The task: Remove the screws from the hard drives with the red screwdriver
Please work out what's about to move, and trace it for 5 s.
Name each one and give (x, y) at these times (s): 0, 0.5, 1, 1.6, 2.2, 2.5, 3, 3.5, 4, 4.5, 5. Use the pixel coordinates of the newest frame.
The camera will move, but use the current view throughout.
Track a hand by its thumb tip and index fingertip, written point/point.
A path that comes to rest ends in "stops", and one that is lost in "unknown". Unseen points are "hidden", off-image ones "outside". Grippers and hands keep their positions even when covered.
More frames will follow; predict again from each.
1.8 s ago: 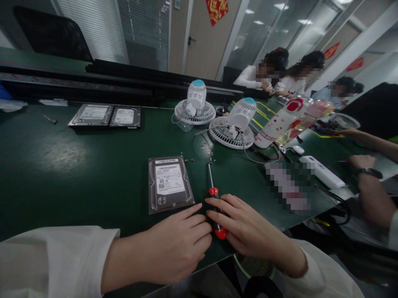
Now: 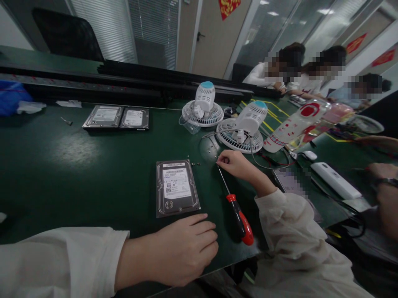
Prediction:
left hand: (212, 262)/(215, 248) (213, 232)/(219, 229) (200, 191)/(198, 197) (199, 195)/(198, 201) (196, 194)/(196, 197) (192, 195)/(191, 199) (153, 214)/(156, 215) (155, 216)/(157, 217) (156, 217)/(158, 216) (157, 210)/(159, 215) (157, 211)/(159, 216)

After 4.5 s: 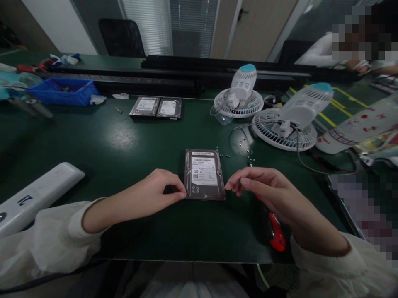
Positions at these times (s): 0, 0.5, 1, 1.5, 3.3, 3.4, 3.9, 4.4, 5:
red and black screwdriver: (272, 224) (272, 224) (272, 224) (272, 224) hidden (228, 95) (210, 112) (189, 146) (193, 139)
left hand: (184, 193)/(185, 198) (184, 194)/(185, 199) (185, 195)/(184, 200) (185, 194)/(184, 198) (186, 202)/(183, 196) (186, 202)/(184, 196) (187, 202)/(183, 197) (187, 201)/(184, 196) (188, 199)/(180, 194)

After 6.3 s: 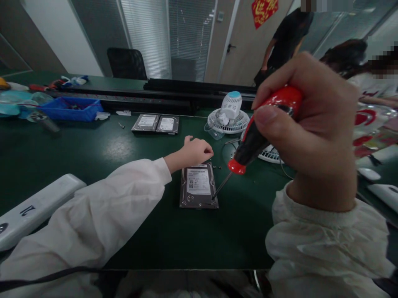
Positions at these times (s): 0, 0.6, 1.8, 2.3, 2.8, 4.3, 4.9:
red and black screwdriver: (252, 144) (238, 143) (209, 150) (191, 165) (190, 169) (188, 167) (185, 164)
left hand: (211, 154)/(209, 159) (188, 164)/(192, 161) (181, 211)/(180, 203) (182, 208)/(181, 205) (182, 207)/(180, 207) stops
right hand: (253, 108)/(259, 114) (237, 114)/(242, 112) (202, 137)/(212, 130) (185, 157)/(196, 145) (183, 159)/(194, 147) (186, 152)/(192, 151) (183, 152)/(175, 133)

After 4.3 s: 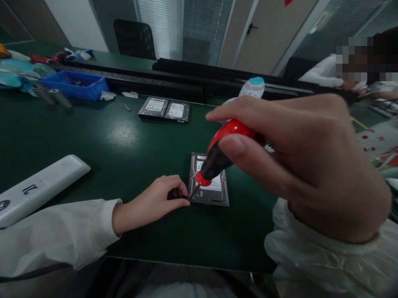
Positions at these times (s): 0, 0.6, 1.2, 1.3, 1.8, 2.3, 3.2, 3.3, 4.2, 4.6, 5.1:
red and black screwdriver: (215, 162) (210, 158) (203, 159) (202, 162) (218, 162) (211, 168) (206, 163) (213, 159) (210, 162) (216, 163) (220, 166)
right hand: (221, 142)/(218, 141) (213, 141)/(199, 116) (208, 153)/(178, 116) (202, 158)/(179, 127) (195, 163)/(188, 143) unknown

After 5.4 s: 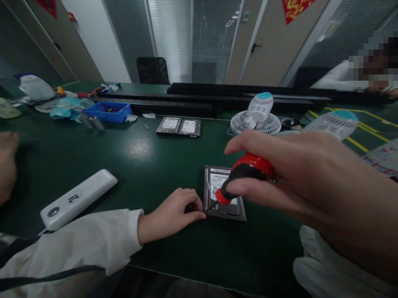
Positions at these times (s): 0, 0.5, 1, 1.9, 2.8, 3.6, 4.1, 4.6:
red and black screwdriver: (234, 180) (232, 183) (233, 181) (230, 183) (225, 181) (224, 180) (226, 180) (220, 172)
right hand: (225, 184)/(236, 166) (241, 182)/(227, 171) (221, 189)/(224, 169) (231, 186)/(224, 168) (227, 197)/(208, 159) (211, 189)/(212, 165) (226, 173)/(219, 169) (225, 180)/(200, 156)

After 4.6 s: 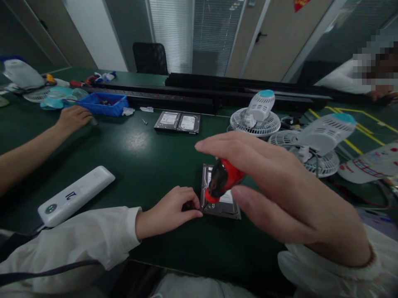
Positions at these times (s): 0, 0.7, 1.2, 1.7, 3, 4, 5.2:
red and black screwdriver: (218, 182) (218, 181) (221, 187) (220, 183) (226, 180) (231, 181) (234, 184)
right hand: (222, 192)/(199, 163) (217, 188)/(206, 158) (225, 188)/(216, 168) (238, 184)/(205, 151) (215, 200)/(213, 163) (221, 184)/(212, 154) (221, 184)/(219, 172)

